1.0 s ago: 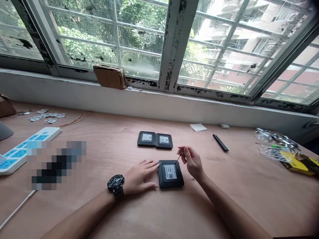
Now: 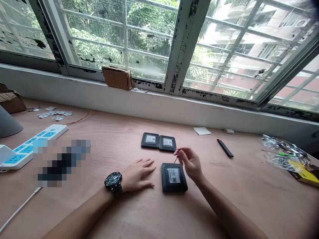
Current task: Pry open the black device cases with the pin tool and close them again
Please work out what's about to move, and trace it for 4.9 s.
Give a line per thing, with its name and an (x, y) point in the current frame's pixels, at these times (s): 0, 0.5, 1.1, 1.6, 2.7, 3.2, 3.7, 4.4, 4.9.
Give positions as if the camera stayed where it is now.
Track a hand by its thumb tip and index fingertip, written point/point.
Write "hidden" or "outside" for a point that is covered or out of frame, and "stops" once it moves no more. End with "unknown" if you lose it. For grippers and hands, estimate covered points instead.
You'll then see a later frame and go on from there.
black device case: (174, 177) (174, 177) (173, 175) (171, 178) (152, 173) (153, 175) (154, 175) (167, 174) (173, 176)
red-handled pin tool: (177, 157) (189, 162) (200, 166) stops
black case lid: hidden hidden hidden hidden (178, 170) (180, 179) (180, 179) (195, 174) (178, 169)
left hand: (155, 188)/(158, 167) (166, 198)/(168, 161) (169, 196)/(170, 158) (166, 197)/(166, 157) (151, 190)/(149, 158) (151, 194)/(150, 158) (144, 192)/(146, 162) (159, 192)/(162, 155) (148, 180)/(152, 157)
right hand: (181, 151)/(177, 151) (191, 165)/(187, 162) (170, 171)/(177, 163) (166, 167)/(176, 165) (187, 169)/(185, 171) (194, 178)/(187, 177) (194, 199)/(192, 169) (201, 185)/(203, 155) (173, 185)/(170, 156)

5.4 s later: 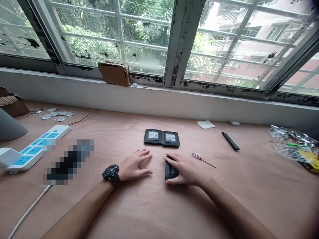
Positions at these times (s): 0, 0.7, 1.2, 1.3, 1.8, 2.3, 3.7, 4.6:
red-handled pin tool: (202, 159) (202, 159) (202, 159) (202, 159) (202, 159) (202, 155) (187, 158) (172, 154)
left hand: (152, 173)/(153, 155) (152, 170)/(153, 155) (168, 184)/(174, 179) (168, 184)/(174, 179) (166, 183)/(174, 179) (167, 188)/(168, 161) (158, 171)/(160, 159) (152, 164)/(154, 157)
right hand: (168, 186)/(163, 158) (172, 186)/(167, 155) (180, 187)/(180, 160) (181, 186)/(179, 160) (183, 184)/(179, 161) (198, 153)/(196, 152) (189, 154)/(188, 149) (174, 148)/(167, 148)

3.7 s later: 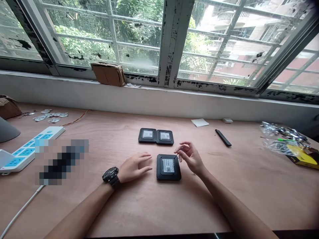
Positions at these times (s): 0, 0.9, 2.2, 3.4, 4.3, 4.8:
black device case: (168, 167) (168, 167) (162, 171) (132, 134) (138, 135) (138, 135)
black device case: (165, 137) (165, 137) (165, 137) (165, 137) (174, 138) (170, 164)
red-handled pin tool: (178, 154) (163, 151) hidden hidden hidden hidden
left hand: (151, 168)/(153, 157) (145, 161)/(147, 155) (174, 199)/(178, 175) (138, 142)/(136, 132) (173, 141)/(171, 134) (167, 174)/(166, 158)
right hand: (180, 151)/(179, 145) (166, 145)/(159, 146) (186, 154)/(187, 155) (184, 157)/(184, 158) (189, 147)/(189, 148) (191, 146)/(191, 147)

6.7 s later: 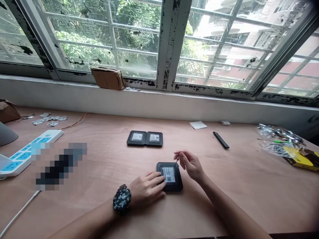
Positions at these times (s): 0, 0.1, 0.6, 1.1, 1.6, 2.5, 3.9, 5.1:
black device case: (169, 177) (169, 177) (168, 176) (168, 176) (169, 176) (166, 173) (152, 168) (160, 170)
red-handled pin tool: (177, 160) (177, 158) (162, 158) (172, 155) (195, 157) (189, 155) stops
black case lid: hidden hidden hidden hidden hidden hidden (177, 168) (185, 166)
right hand: (181, 155)/(176, 156) (184, 151)/(178, 153) (165, 153)/(160, 154) (175, 148)/(171, 149) (180, 162)/(177, 159) (160, 167)/(171, 163) (190, 167)/(186, 170) (192, 174)/(192, 150)

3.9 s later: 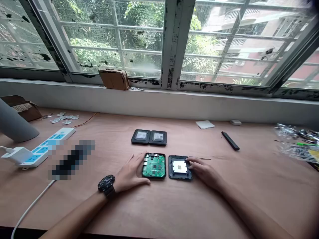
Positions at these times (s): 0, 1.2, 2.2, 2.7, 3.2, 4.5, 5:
black device case: (154, 166) (163, 169) (160, 170) (159, 169) (159, 168) (164, 173) (166, 173)
red-handled pin tool: (201, 159) (201, 159) (201, 159) (201, 159) (201, 159) (187, 150) (188, 153)
black case lid: (180, 167) (188, 166) hidden hidden hidden hidden hidden
left hand: (150, 182)/(147, 150) (151, 184)/(155, 154) (144, 163)/(146, 153) (144, 163)/(146, 153) (143, 165)/(146, 161) (149, 174)/(154, 163) (158, 191)/(160, 166)
right hand: (194, 168)/(189, 170) (196, 174)/(196, 149) (152, 186)/(150, 159) (152, 185)/(150, 158) (158, 188)/(156, 156) (186, 152)/(183, 147) (188, 152)/(188, 152)

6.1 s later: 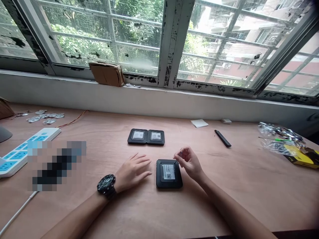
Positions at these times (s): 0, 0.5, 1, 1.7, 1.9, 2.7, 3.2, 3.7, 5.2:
black device case: (138, 136) (138, 136) (138, 136) (138, 136) (138, 136) (138, 136) (138, 136) (160, 137) (163, 137)
black device case: (169, 174) (169, 174) (169, 174) (167, 172) (166, 169) (116, 156) (122, 136) (143, 137) (145, 137)
black device case: (156, 137) (156, 137) (156, 137) (156, 137) (156, 137) (156, 137) (163, 149) (167, 168) (173, 167)
red-handled pin tool: (178, 155) (169, 156) (160, 158) hidden hidden (193, 155) (193, 155) (193, 155) (183, 153)
left hand: (150, 173)/(153, 163) (145, 167)/(147, 160) (143, 165)/(145, 159) (154, 192)/(165, 182) (168, 189)/(173, 178) (124, 168)/(128, 154) (130, 146)/(131, 133) (152, 144)/(155, 138) (166, 174)/(166, 155)
right hand: (177, 156)/(178, 154) (175, 150)/(173, 149) (165, 153)/(160, 152) (186, 153)/(188, 152) (185, 156)/(187, 156) (167, 154)/(163, 147) (168, 165)/(164, 153) (176, 190)/(169, 174) (186, 150)/(182, 147)

